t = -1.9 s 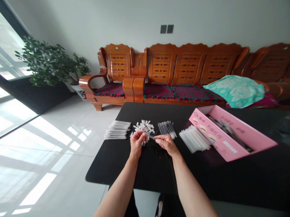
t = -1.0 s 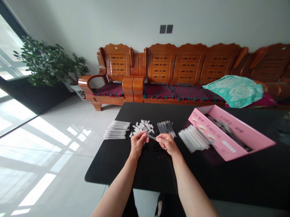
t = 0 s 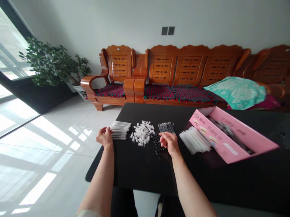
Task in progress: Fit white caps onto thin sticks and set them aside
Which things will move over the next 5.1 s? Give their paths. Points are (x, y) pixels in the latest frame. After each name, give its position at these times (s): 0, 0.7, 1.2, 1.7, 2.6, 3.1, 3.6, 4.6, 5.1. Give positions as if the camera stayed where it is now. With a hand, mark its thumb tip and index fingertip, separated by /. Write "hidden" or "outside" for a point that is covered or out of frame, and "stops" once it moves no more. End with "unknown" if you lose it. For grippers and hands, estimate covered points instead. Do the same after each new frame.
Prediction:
translucent pen barrel: hidden hidden (188, 143) (178, 139) (178, 138) (178, 138) (179, 139) (175, 134) (174, 134)
thin pen refill: hidden hidden hidden hidden hidden (160, 126) (159, 124) (159, 138) (160, 137)
left hand: (109, 127)/(107, 127) (138, 133)/(139, 132) (141, 134)/(142, 133) (160, 132)/(159, 132) (160, 132)/(158, 131) (159, 131)/(158, 130) (160, 128)/(159, 131) (154, 140)/(155, 142) (155, 140)/(155, 142)
right hand: (163, 134)/(159, 135) (184, 140)/(183, 140) (185, 144)/(187, 146) (176, 142)/(177, 143) (177, 142)/(178, 143) (177, 142)/(177, 143) (176, 142)/(178, 143) (177, 133)/(176, 131) (174, 134)/(173, 133)

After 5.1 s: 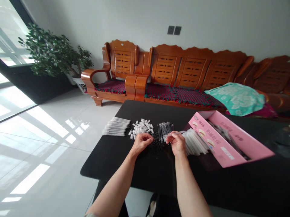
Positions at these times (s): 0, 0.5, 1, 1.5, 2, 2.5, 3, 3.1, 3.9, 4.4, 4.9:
translucent pen barrel: (174, 134) (173, 135) (173, 135) (174, 135) (174, 135) (173, 135) (172, 134) (171, 134) (167, 134) stops
left hand: (153, 139)/(153, 141) (154, 139)/(153, 141) (146, 131)/(151, 131) (157, 140)/(161, 139) (158, 140)/(159, 142) (157, 142)/(160, 141) (155, 136)/(156, 136) (154, 135)/(156, 135) (156, 136)/(156, 137) stops
right hand: (173, 134)/(172, 133) (172, 134)/(171, 134) (174, 134)/(173, 134) (175, 134)/(175, 133) (175, 134)/(174, 133) (174, 134)/(174, 133) (173, 134)/(172, 133) (171, 134)/(171, 133) (166, 134)/(166, 133) stops

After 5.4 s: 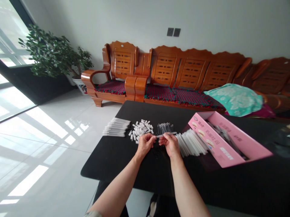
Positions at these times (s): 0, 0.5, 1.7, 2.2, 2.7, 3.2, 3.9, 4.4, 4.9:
translucent pen barrel: (166, 134) (166, 135) (166, 134) (166, 134) (165, 134) (168, 135) (168, 134) (166, 134) (159, 136)
white pen cap: hidden hidden hidden hidden hidden hidden (140, 136) (144, 131) (149, 135)
left hand: (156, 136)/(155, 141) (157, 137)/(155, 140) (156, 137)/(155, 141) (157, 138)/(156, 142) (157, 138)/(156, 142) (136, 130)/(136, 130) (143, 135)/(143, 137) (145, 133)/(146, 131) (149, 134)/(149, 133)
right hand: (165, 134)/(164, 134) (164, 134)/(164, 134) (165, 134)/(165, 134) (164, 134)/(164, 135) (165, 134)/(165, 135) (166, 135)/(167, 125) (166, 135)/(166, 132) (168, 133)/(165, 132) (163, 136)/(161, 135)

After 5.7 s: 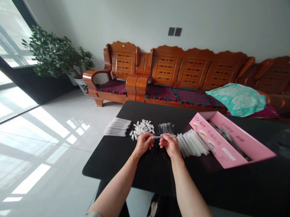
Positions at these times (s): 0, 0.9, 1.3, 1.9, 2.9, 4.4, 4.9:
translucent pen barrel: (160, 137) (148, 128) (115, 130) (117, 129) hidden hidden hidden
white pen cap: (152, 137) (139, 128) hidden hidden hidden hidden hidden
translucent pen barrel: hidden hidden hidden hidden (180, 145) (177, 136) (177, 136)
left hand: (155, 136)/(154, 139) (138, 129)/(139, 128) (104, 127)/(106, 128) (107, 126)/(106, 128) (139, 132)/(140, 132) (163, 133)/(160, 131) (156, 128)/(156, 130)
right hand: (164, 135)/(162, 135) (168, 134)/(165, 131) (167, 134)/(164, 132) (167, 134)/(163, 132) (180, 148)/(181, 150) (176, 136)/(176, 136) (175, 136)/(175, 137)

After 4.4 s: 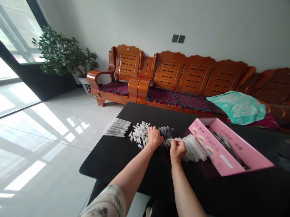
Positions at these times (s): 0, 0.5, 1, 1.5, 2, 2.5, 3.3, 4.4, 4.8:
translucent pen barrel: (176, 140) (176, 140) (175, 140) (173, 140) (169, 140) (178, 139) (170, 137) (163, 139) (163, 139)
thin pen refill: (159, 131) (156, 127) (156, 139) (158, 140) (161, 140) hidden hidden hidden hidden
small black pen tip: hidden hidden hidden hidden hidden (164, 151) (152, 136) (152, 140) (152, 140)
left hand: (162, 136)/(159, 134) (155, 131)/(155, 133) (151, 139)/(151, 141) (152, 139)/(151, 142) (160, 137)/(162, 134) (165, 152)/(166, 152) (152, 137)/(152, 136) (152, 140)/(152, 141) (152, 139)/(150, 141)
right hand: (174, 140)/(174, 140) (174, 140)/(174, 141) (175, 139)/(174, 138) (172, 139)/(172, 138) (166, 140)/(165, 139) (179, 140)/(179, 138) (169, 138)/(168, 136) (162, 139)/(161, 138) (161, 139)/(161, 138)

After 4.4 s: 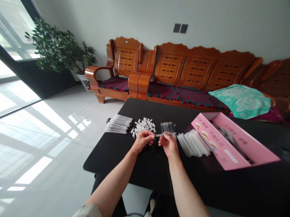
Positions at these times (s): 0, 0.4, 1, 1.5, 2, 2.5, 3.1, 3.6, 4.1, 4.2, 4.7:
right hand: (165, 135)/(164, 134) (164, 135)/(163, 134) (164, 134)/(163, 134) (165, 134)/(164, 134) (164, 134)/(163, 135) (165, 134)/(164, 134) (164, 134)/(163, 136) (165, 134)/(165, 140) (164, 134)/(162, 138) stops

